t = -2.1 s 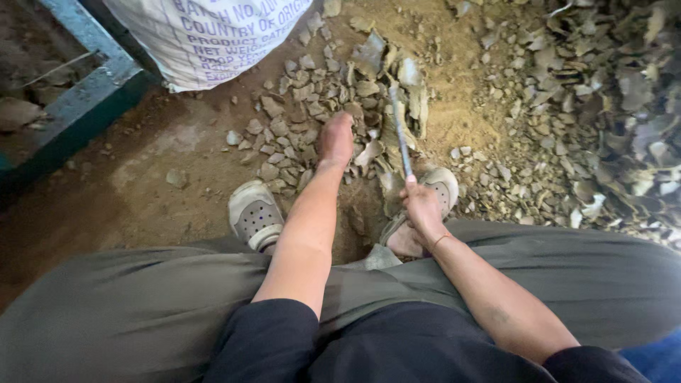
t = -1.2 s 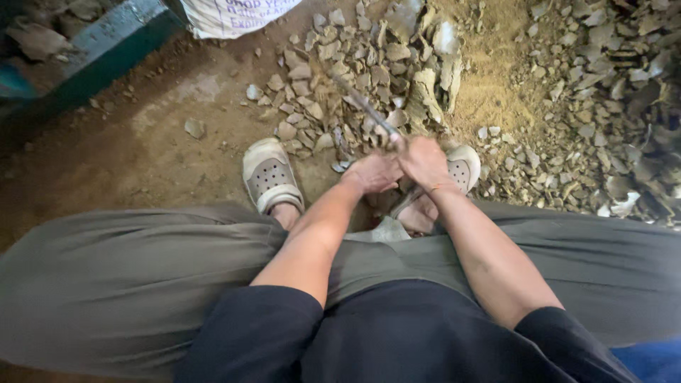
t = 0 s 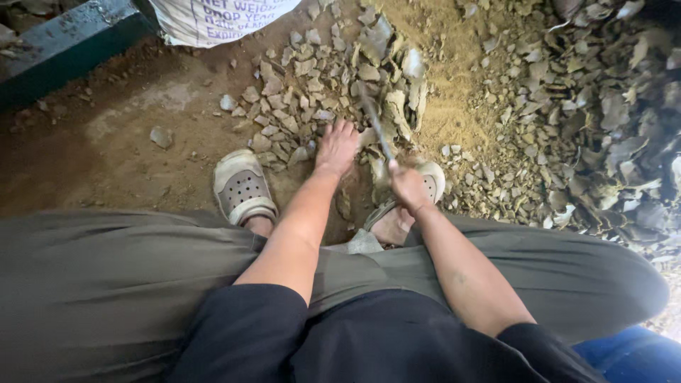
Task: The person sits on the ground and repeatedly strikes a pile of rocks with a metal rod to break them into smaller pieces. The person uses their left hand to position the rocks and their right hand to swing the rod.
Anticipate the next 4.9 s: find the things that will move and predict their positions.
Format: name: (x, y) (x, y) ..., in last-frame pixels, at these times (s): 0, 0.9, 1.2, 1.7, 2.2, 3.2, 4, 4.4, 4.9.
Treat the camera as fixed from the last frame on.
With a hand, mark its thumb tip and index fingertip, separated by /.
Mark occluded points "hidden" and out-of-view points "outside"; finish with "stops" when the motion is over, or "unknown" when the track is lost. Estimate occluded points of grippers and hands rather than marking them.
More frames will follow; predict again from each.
metal rod: (376, 122) (383, 115) (392, 122) (363, 120) (360, 122) (342, 120) (333, 121) (336, 132) (380, 115)
flat brown rock shard: (367, 138) (348, 127) (346, 109) (319, 82) (317, 79) (310, 104) hidden hidden hidden
left hand: (351, 143)/(355, 132) (350, 135)/(339, 113) (333, 112)/(333, 108) (317, 107)/(298, 91) (318, 104)/(301, 75) (312, 127)/(291, 103) (310, 127)/(290, 107) (311, 127)/(292, 105) (307, 122)/(291, 94)
right hand: (391, 162)/(394, 181) (387, 159)/(388, 177) (388, 157)/(387, 174) (369, 160)/(373, 182) (372, 160)/(371, 180) (368, 170)/(369, 186) (362, 169)/(366, 186) (364, 175)/(364, 193) (427, 162)/(436, 169)

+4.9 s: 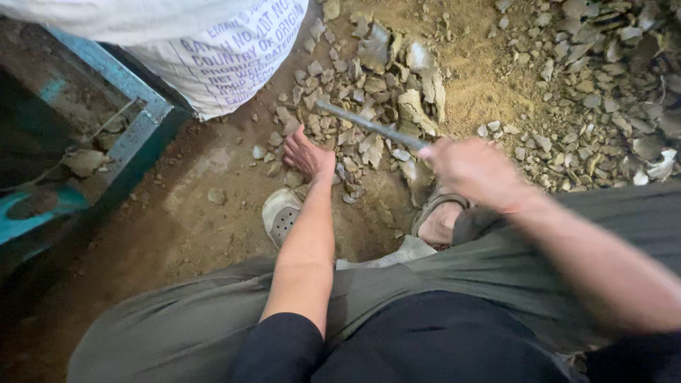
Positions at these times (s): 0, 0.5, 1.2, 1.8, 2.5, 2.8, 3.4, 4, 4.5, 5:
metal rod: (372, 126) (410, 55) outside outside outside outside hidden hidden (298, 33) (352, 145)
broad tan rock slab: hidden hidden hidden hidden hidden hidden (386, 75) (365, 92) (302, 123) (318, 134)
left hand: (323, 147)/(301, 128) (351, 96)/(342, 74) (347, 64)/(353, 35) (381, 77)/(377, 59) (409, 74)/(414, 45) (389, 82)/(405, 52) (362, 88)/(360, 80) (381, 124)/(379, 116) (325, 146)/(291, 136) (321, 154)/(299, 130)
right hand: (430, 156)/(447, 158) outside outside outside outside outside outside outside (365, 48)/(391, 58) (386, 173)/(396, 187)

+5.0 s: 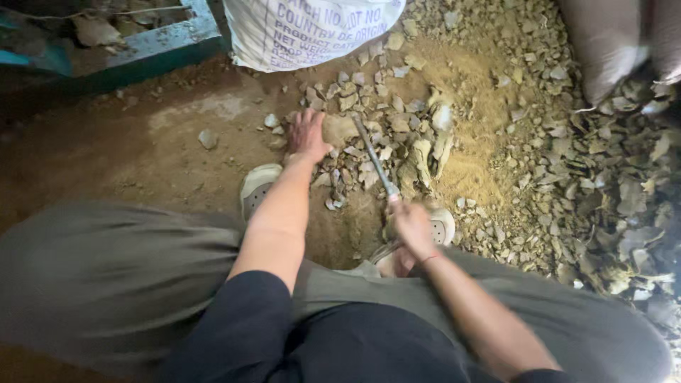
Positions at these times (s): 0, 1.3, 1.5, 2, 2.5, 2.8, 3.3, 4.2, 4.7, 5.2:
metal rod: (373, 156) (365, 159) (381, 133) (381, 122) (372, 154) (379, 130) (381, 126) (371, 141) (387, 145) (408, 144)
left hand: (332, 147)/(323, 115) (341, 145)/(324, 109) (339, 144)/(323, 107) (345, 146)/(329, 108) (345, 147)/(331, 109) (346, 145)/(330, 108) (348, 144)/(333, 109) (348, 141)/(334, 106) (347, 141)/(337, 111) (379, 168)/(381, 139)
right hand: (393, 197)/(391, 214) (382, 192)/(383, 208) (394, 189)/(391, 207) (392, 183)/(388, 199) (386, 196)/(385, 218) (391, 191)/(389, 206) (389, 183)/(388, 199) (387, 193)/(387, 208) (394, 175)/(392, 189) (408, 180)/(402, 199)

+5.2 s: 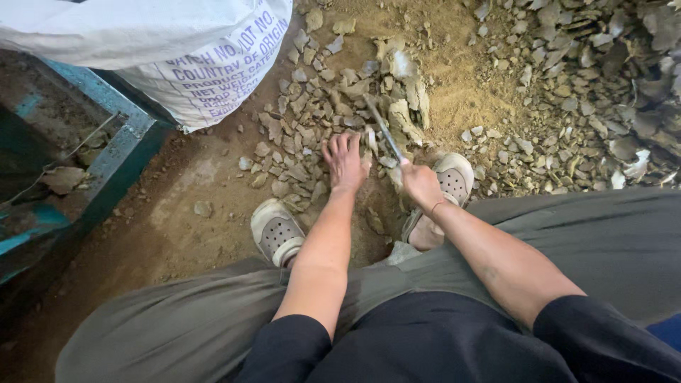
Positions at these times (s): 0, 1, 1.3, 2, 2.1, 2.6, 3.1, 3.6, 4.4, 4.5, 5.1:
metal rod: (384, 128) (382, 117) (379, 143) (375, 112) (381, 113) (375, 118) (339, 137) (349, 134) (337, 143) (345, 145) (348, 165)
left hand: (370, 163)/(357, 137) (357, 165)/(335, 148) (358, 165)/(342, 145) (372, 160)/(348, 143) (376, 171)/(359, 144) (327, 137)/(316, 133) (312, 153)/(305, 157) (317, 151)/(308, 153) (320, 160)/(310, 162) (317, 159)/(308, 162) (279, 176)/(265, 170)
right hand: (402, 161)/(406, 179) (402, 166)/(403, 188) (401, 174)/(402, 190) (407, 159)/(409, 180) (404, 159)/(406, 177) (395, 165)/(401, 185) (380, 186)/(390, 198) (388, 182)/(396, 195) (379, 182)/(391, 198) (383, 186)/(394, 201) (376, 184)/(389, 196)

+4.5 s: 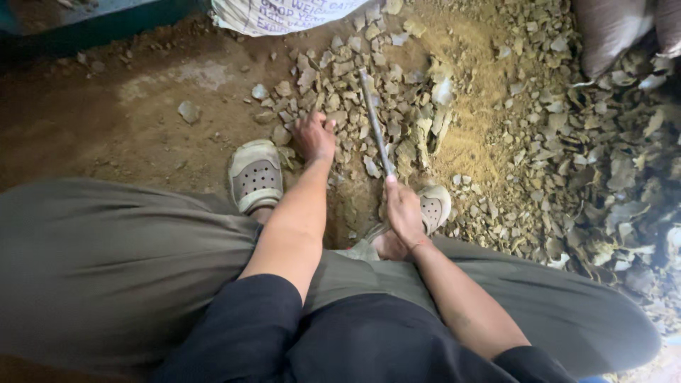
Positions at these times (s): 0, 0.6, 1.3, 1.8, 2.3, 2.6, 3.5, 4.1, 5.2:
metal rod: (375, 122) (363, 144) (424, 86) (586, 173) (506, 135) (373, 127) (367, 121) (368, 128) (368, 156)
grey-brown rock shard: hidden hidden (418, 197) (408, 153) (398, 112) (346, 93) (346, 100) (344, 98) (348, 117)
left hand: (334, 121)/(324, 119) (292, 117)/(281, 103) (287, 90)/(261, 79) (418, 208)/(425, 203) (365, 107)/(368, 107) (340, 100)/(322, 84) (336, 115)/(322, 112) (331, 114)/(320, 116) (330, 120)/(322, 119)
right hand: (390, 180)/(389, 199) (380, 175)/(384, 192) (452, 164)/(437, 177) (577, 189)/(555, 200) (496, 179)/(478, 195) (391, 180)/(393, 192) (382, 167)/(382, 183) (381, 169)/(376, 192) (384, 185)/(386, 201)

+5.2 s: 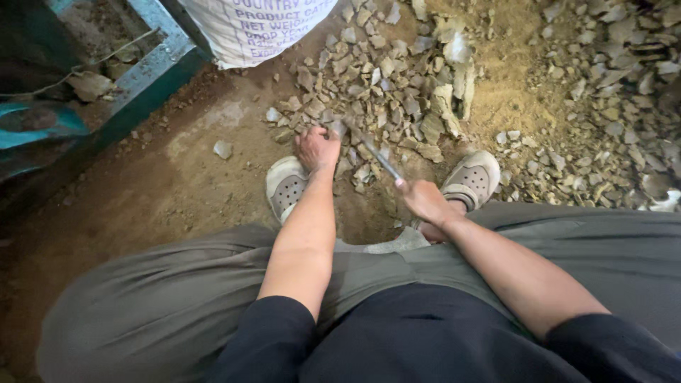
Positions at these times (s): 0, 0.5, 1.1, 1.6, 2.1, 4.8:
metal rod: (376, 154) (370, 143) (370, 117) (386, 115) (386, 105) (490, 15)
long pale rock slab: (445, 109) (445, 109) (445, 109) (445, 109) (445, 109) (398, 125)
left hand: (332, 132)/(324, 134) (328, 122)/(324, 121) (322, 126)/(324, 122) (308, 125)/(296, 130) (300, 135)/(293, 134) (370, 123)/(366, 108)
right hand: (398, 178)/(408, 192) (390, 171)/(398, 188) (400, 164)/(403, 167) (411, 163)/(415, 183) (410, 160)/(411, 172) (512, 57)/(532, 64)

